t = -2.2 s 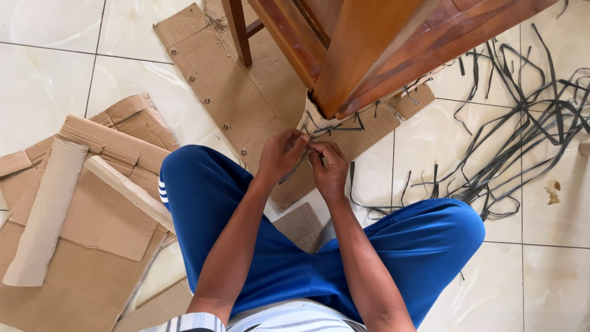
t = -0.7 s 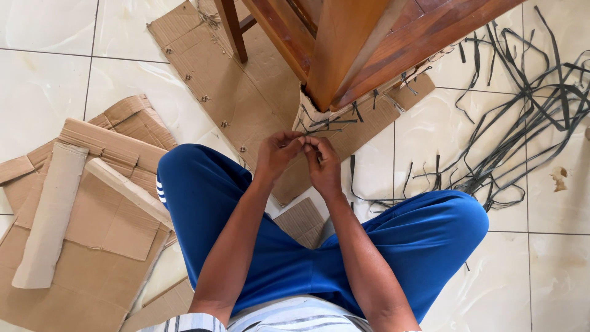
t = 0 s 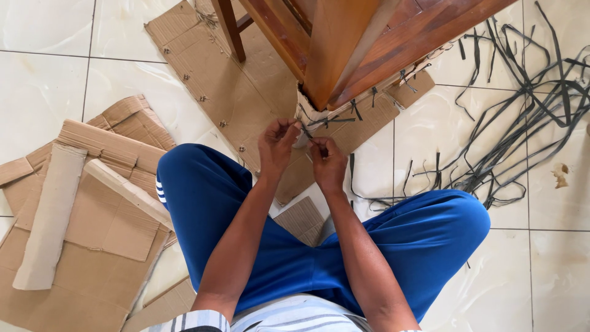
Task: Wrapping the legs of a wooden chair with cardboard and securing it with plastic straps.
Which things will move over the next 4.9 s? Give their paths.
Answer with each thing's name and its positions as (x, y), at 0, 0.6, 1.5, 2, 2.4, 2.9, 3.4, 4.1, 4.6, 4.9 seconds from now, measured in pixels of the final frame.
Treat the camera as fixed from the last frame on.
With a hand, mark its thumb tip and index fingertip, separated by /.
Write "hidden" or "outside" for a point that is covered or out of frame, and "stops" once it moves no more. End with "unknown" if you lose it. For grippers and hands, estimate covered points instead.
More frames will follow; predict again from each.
black plastic strap: (407, 178) (407, 178) (407, 178) (412, 178) (403, 165) (350, 152) (351, 153) (312, 111) (302, 116) (298, 121)
left hand: (300, 125)/(296, 125) (305, 129)/(303, 128) (367, 170)/(369, 165) (354, 203)/(352, 199) (357, 193)/(356, 187) (348, 158)/(351, 160) (330, 159)/(325, 156) (294, 113)/(303, 102) (284, 126)/(282, 125) (288, 132)/(290, 132)
right hand: (313, 146)/(311, 142) (308, 147)/(308, 146) (336, 176)/(338, 175) (391, 189)/(397, 188) (392, 185)/(393, 178) (353, 171)/(355, 165) (374, 143)/(373, 147) (322, 111)/(319, 105) (334, 122)/(332, 125) (331, 130)/(330, 134)

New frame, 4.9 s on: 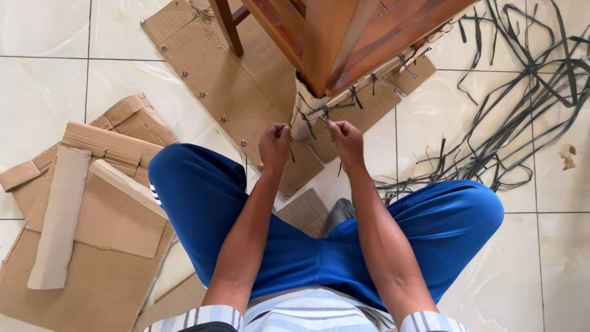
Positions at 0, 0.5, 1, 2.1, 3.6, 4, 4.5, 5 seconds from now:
black plastic strap: (297, 116) (307, 145) (308, 141) (302, 138) (301, 135) (301, 132) (294, 134) (299, 124)
left hand: (287, 129)/(289, 129) (301, 137)/(302, 138) (309, 138)/(309, 139) (304, 146)/(304, 143) (286, 128)/(301, 133) (301, 134)/(304, 133) (296, 143)/(296, 139) (287, 132)/(284, 132)
right hand: (330, 124)/(329, 129) (325, 139)/(322, 140) (309, 150)/(307, 150) (309, 138)/(310, 139) (310, 137)/(310, 138) (309, 139)/(308, 136) (307, 143)/(301, 137) (326, 131)/(328, 130)

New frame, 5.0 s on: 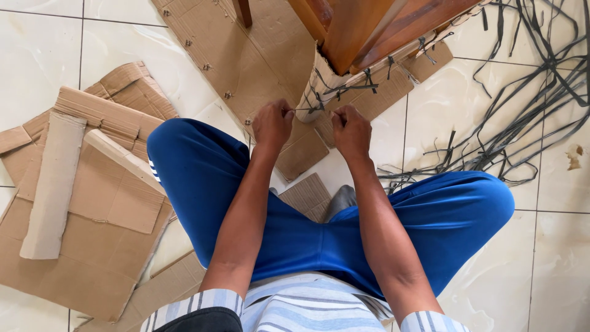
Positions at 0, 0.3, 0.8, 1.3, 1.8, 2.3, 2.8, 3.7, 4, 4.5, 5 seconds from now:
left hand: (291, 114)/(289, 114) (293, 111)/(291, 112) (291, 107)/(290, 106) (298, 127)/(305, 125) (301, 127)/(306, 124) (310, 107)/(308, 113) (311, 110)/(310, 116) (307, 113)/(307, 115) (307, 122)/(308, 112) (302, 115)/(304, 110) (300, 108)/(300, 106)
right hand: (334, 116)/(336, 115) (334, 120)/(328, 113) (332, 124)/(324, 119) (323, 129)/(320, 117) (317, 123)/(309, 113) (317, 117)/(315, 112) (318, 116)/(315, 114) (315, 118)/(311, 112) (315, 119)/(310, 113) (318, 120)/(314, 113) (326, 120)/(325, 124)

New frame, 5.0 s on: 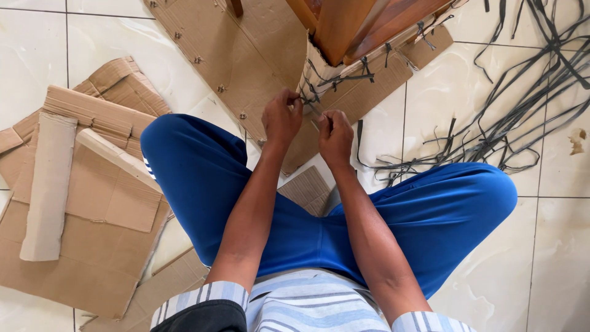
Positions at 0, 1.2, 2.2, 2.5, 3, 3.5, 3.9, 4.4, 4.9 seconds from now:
black plastic strap: (309, 103) (324, 102) (343, 111) stops
black plastic strap: hidden hidden (393, 165) (391, 170) (399, 157) (384, 141) (376, 140) (367, 123) (335, 106)
short black plastic strap: hidden hidden hidden hidden hidden (380, 149) (384, 129) (381, 132) (384, 140)
left hand: (297, 101)/(297, 99) (313, 118)/(310, 112) (354, 150)/(353, 148) (362, 155)/(362, 153) (362, 157)/(360, 156) (367, 143)/(370, 147) (366, 150)/(365, 148) (310, 117)/(306, 116) (316, 100)/(318, 97)
right hand: (324, 114)/(324, 118) (369, 88)/(360, 90) (361, 149)/(363, 148) (383, 170)/(387, 170) (392, 164)/(388, 159) (385, 141)/(396, 132) (378, 133)/(381, 130) (366, 116)/(368, 112) (332, 110)/(333, 103)

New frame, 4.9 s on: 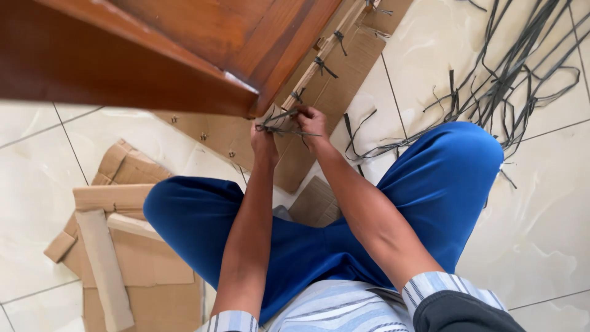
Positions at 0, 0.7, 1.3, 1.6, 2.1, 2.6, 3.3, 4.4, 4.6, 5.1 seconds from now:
black plastic strap: (291, 113) (293, 126) (278, 126) (283, 127) (268, 136) (275, 140) (275, 134) (270, 138) (265, 135) (267, 131)
left hand: (269, 117)/(272, 112) (266, 132)/(268, 133) (270, 133)/(267, 130) (277, 135)/(275, 136) (274, 134)/(271, 136) (279, 134)/(278, 136) (285, 135)/(282, 133) (274, 143)/(275, 138) (271, 135)/(271, 132) (257, 126)/(274, 127)
right hand: (296, 114)/(295, 107) (298, 125)/(295, 119) (301, 121)/(296, 113) (296, 120)/(295, 122) (289, 140)/(289, 140) (281, 154)/(281, 151) (278, 136)/(279, 132) (278, 135)/(276, 131) (276, 138)/(271, 135) (277, 134)/(277, 135)

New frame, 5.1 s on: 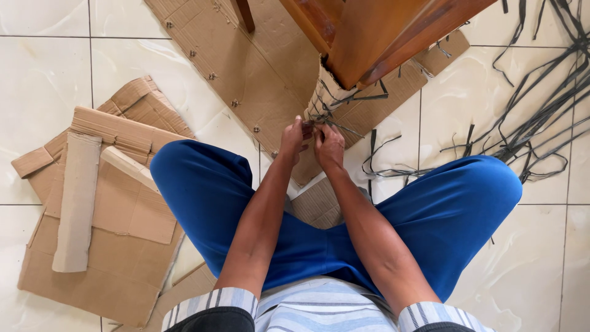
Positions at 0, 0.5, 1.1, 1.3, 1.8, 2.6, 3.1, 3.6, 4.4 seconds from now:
left hand: (297, 117)/(308, 123) (300, 114)/(312, 126) (306, 133)/(309, 129) (305, 130)/(306, 129) (307, 125)/(307, 124) (304, 125)/(314, 125) (301, 123)/(311, 121) (302, 131)/(311, 128) (306, 134)/(311, 134)
right hand: (316, 130)/(315, 130) (319, 131)/(319, 129) (315, 136)/(314, 130) (322, 133)/(325, 133) (331, 128)/(333, 126) (332, 125)/(331, 122) (334, 126)/(330, 121) (320, 129)/(323, 127) (316, 130)/(317, 129)

